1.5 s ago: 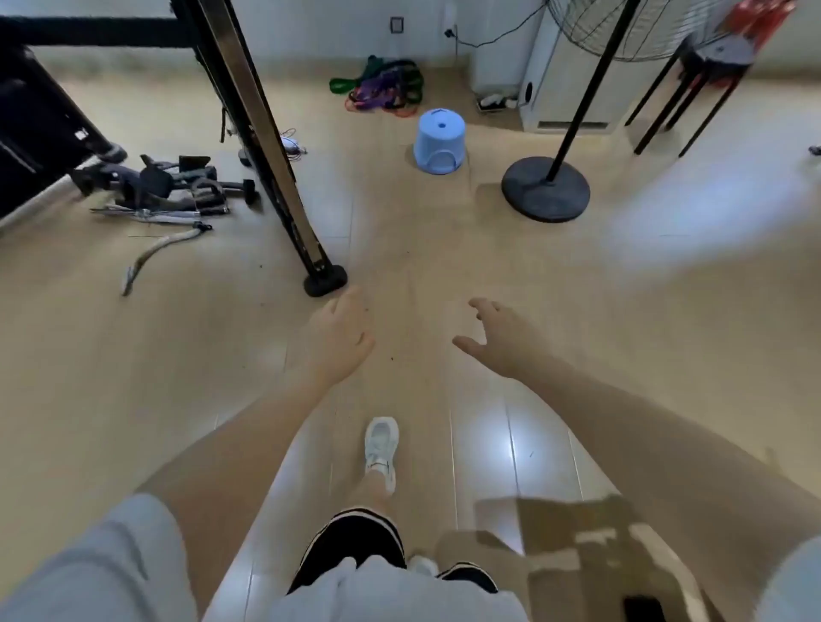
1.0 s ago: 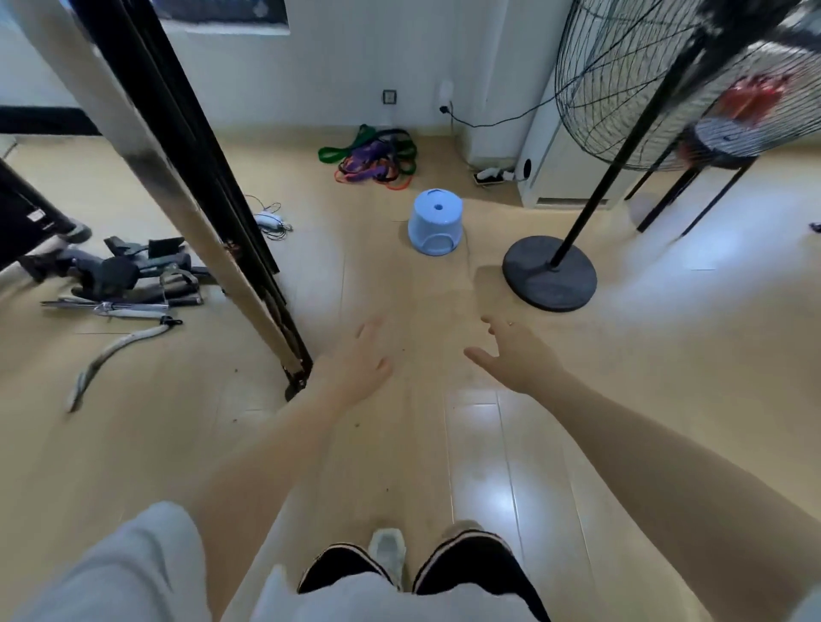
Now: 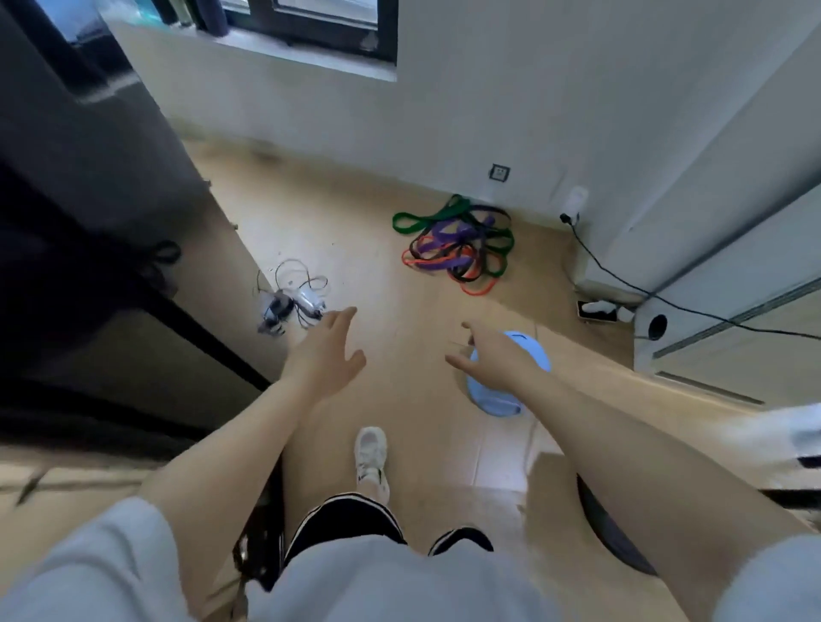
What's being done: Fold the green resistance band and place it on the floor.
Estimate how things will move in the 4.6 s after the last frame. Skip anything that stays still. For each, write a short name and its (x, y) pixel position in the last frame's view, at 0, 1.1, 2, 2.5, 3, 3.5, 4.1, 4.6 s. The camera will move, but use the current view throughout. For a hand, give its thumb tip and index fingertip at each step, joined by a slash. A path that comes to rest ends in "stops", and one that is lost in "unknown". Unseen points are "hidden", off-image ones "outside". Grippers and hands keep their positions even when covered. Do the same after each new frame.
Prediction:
green resistance band: (449, 213) (449, 213) (449, 213) (459, 208) (451, 204) (443, 191) (434, 201) (434, 203)
left hand: (361, 346)/(351, 301) (402, 89)/(399, 78) (408, 197)/(409, 192) (418, 221)/(416, 212) (407, 209)/(412, 206) (401, 163)/(404, 159) (394, 184)/(401, 184) (382, 173)/(383, 174)
right hand: (446, 356)/(464, 323) (452, 98)/(458, 102) (428, 194)/(428, 196) (427, 217)/(426, 211) (422, 212)/(422, 208) (409, 176)/(413, 171) (400, 184)/(402, 178) (408, 196)/(410, 191)

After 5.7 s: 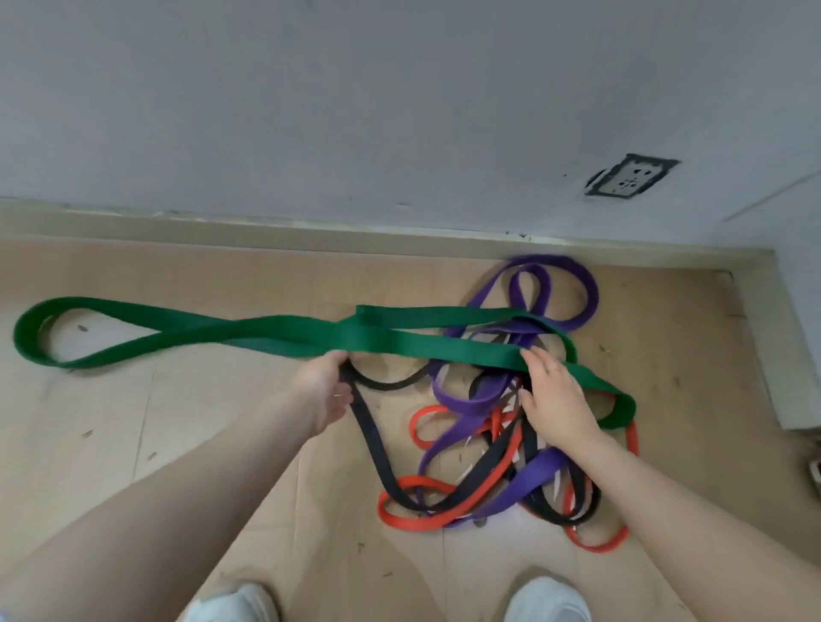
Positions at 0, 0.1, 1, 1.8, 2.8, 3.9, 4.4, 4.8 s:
green resistance band: (353, 333) (370, 353) (471, 353) (527, 318) (411, 362) (343, 314) (358, 334) (322, 371)
left hand: (347, 351)/(362, 366) (398, 378)/(403, 381) (606, 376)/(611, 341) (598, 299)/(623, 255) (542, 237)/(515, 174) (349, 318)/(341, 287) (368, 367)/(343, 294) (261, 395)/(272, 379)
right hand: (520, 388)/(523, 345) (532, 392)/(529, 354) (617, 383)/(623, 350) (766, 219)/(712, 204) (476, 304)/(484, 290) (442, 260)/(454, 262) (372, 308)/(369, 306) (403, 308)/(409, 302)

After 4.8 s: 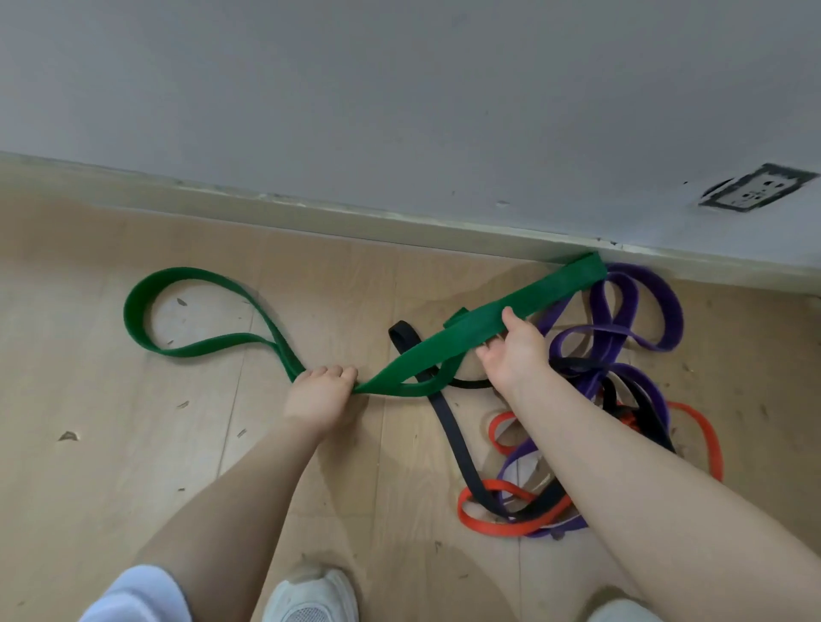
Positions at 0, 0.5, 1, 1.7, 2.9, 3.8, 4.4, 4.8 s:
green resistance band: (404, 367) (334, 307) (325, 348) (432, 338) (416, 325) (294, 334) (283, 346) (289, 352)
left hand: (342, 386)/(350, 371) (253, 304)/(209, 308) (408, 339)/(398, 280) (424, 352)/(440, 319) (352, 262)/(377, 265) (251, 291)/(245, 278) (223, 344)/(181, 374) (245, 349)/(190, 351)
right hand: (495, 309)/(496, 303) (451, 284)/(452, 278) (437, 302)/(441, 285) (573, 300)/(554, 291) (479, 379)/(487, 313) (299, 371)/(307, 298) (392, 373)/(391, 333) (404, 382)/(398, 377)

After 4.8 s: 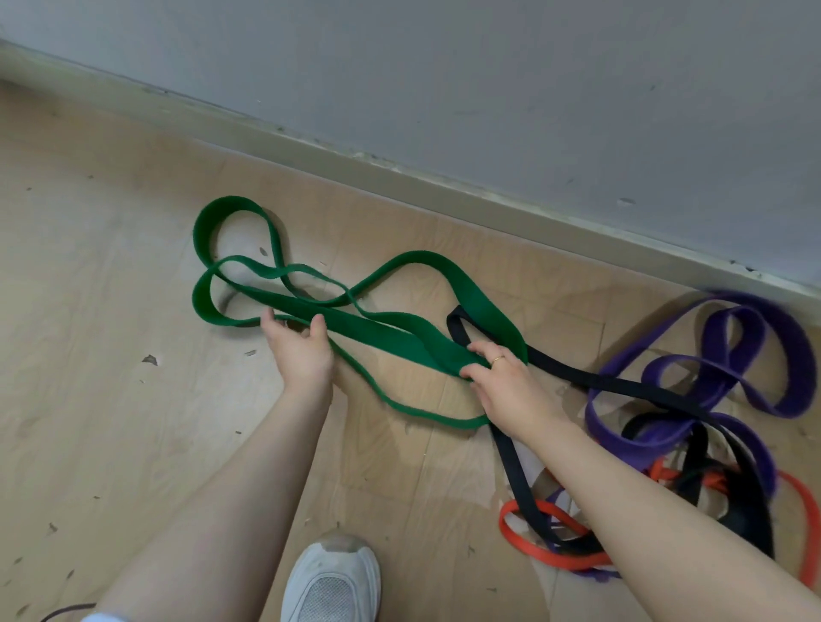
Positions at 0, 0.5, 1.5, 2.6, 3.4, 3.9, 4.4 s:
green resistance band: (359, 323) (369, 333) (430, 348) (416, 350) (413, 351) (413, 346) (426, 346)
left hand: (318, 311)/(267, 303) (344, 386)/(356, 337) (422, 400)/(440, 384) (307, 382)/(333, 342) (285, 399)/(307, 371) (314, 386)/(326, 354) (399, 446)/(419, 426)
right hand: (469, 379)/(463, 371) (489, 440)/(464, 411) (605, 455)/(595, 434) (462, 411)/(437, 368) (459, 419)/(444, 383) (456, 406)/(464, 394) (581, 361)/(584, 339)

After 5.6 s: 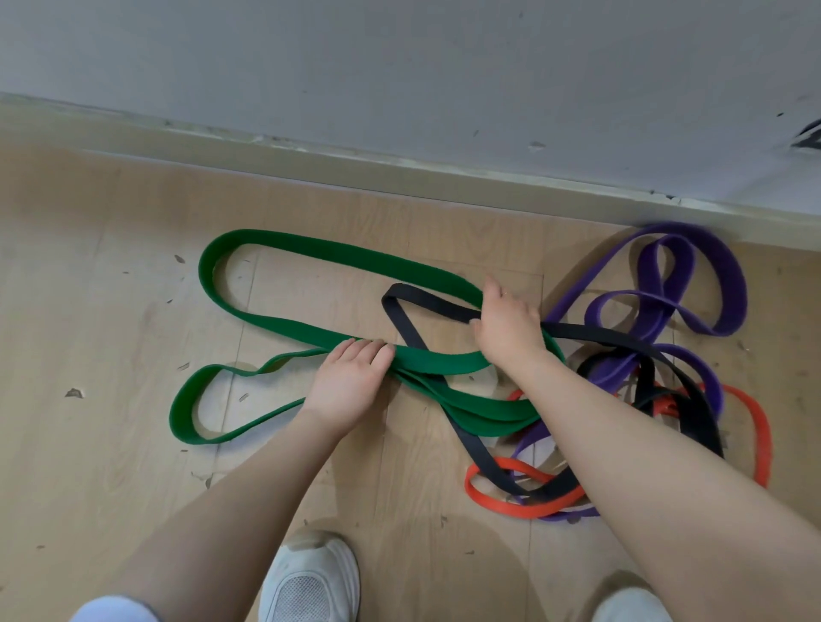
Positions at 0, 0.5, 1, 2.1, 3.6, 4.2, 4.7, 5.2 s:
green resistance band: (398, 355) (395, 353) (396, 369) (403, 376) (387, 370) (349, 357) (349, 349) (343, 353)
left hand: (363, 397)/(376, 366) (368, 378)/(382, 360) (366, 376)/(383, 351) (372, 372)/(382, 346) (325, 383)/(328, 345) (315, 368)/(312, 336) (282, 363)/(275, 324) (238, 394)/(252, 328)
right hand: (476, 314)/(485, 277) (451, 378)/(428, 345) (447, 365)/(421, 304) (454, 357)/(460, 351) (447, 364)/(457, 352) (374, 374)/(369, 345) (359, 369)/(361, 322) (381, 387)/(347, 329)

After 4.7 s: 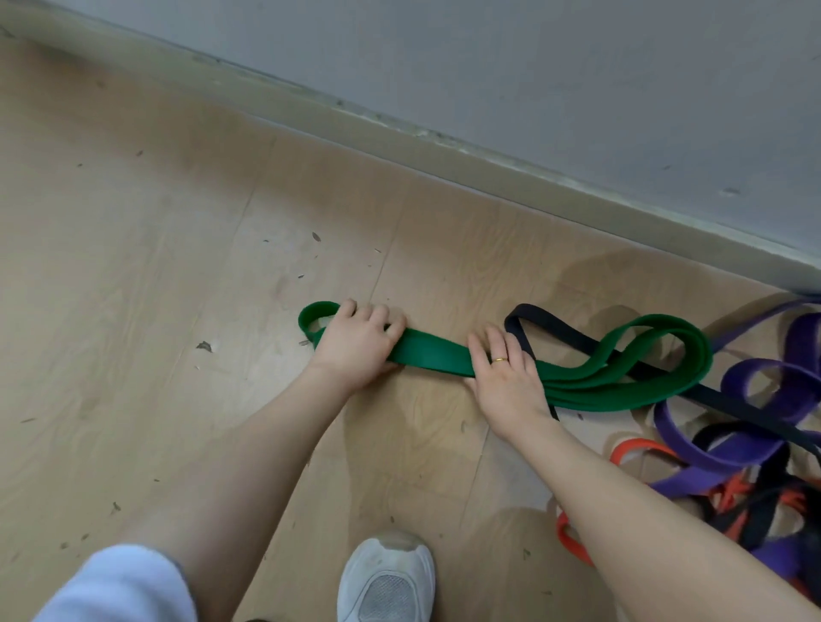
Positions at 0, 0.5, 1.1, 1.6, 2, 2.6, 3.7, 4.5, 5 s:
green resistance band: (462, 359) (456, 362) (510, 371) (512, 371) (506, 371) (512, 369) (495, 372) (503, 369) (474, 371)
left hand: (398, 360)/(394, 319) (349, 380)/(373, 319) (339, 358)/(324, 313) (303, 338)/(313, 310) (299, 332)/(311, 300) (334, 360)/(308, 293) (494, 391)/(497, 349) (453, 377)/(462, 336) (441, 370)/(464, 328)
right hand: (466, 381)/(476, 334) (487, 404)/(462, 338) (482, 387)/(443, 330) (451, 371)/(448, 337) (438, 368)/(445, 337) (461, 373)/(450, 347) (688, 353)/(720, 327) (714, 407)/(719, 367) (566, 422)/(581, 372)

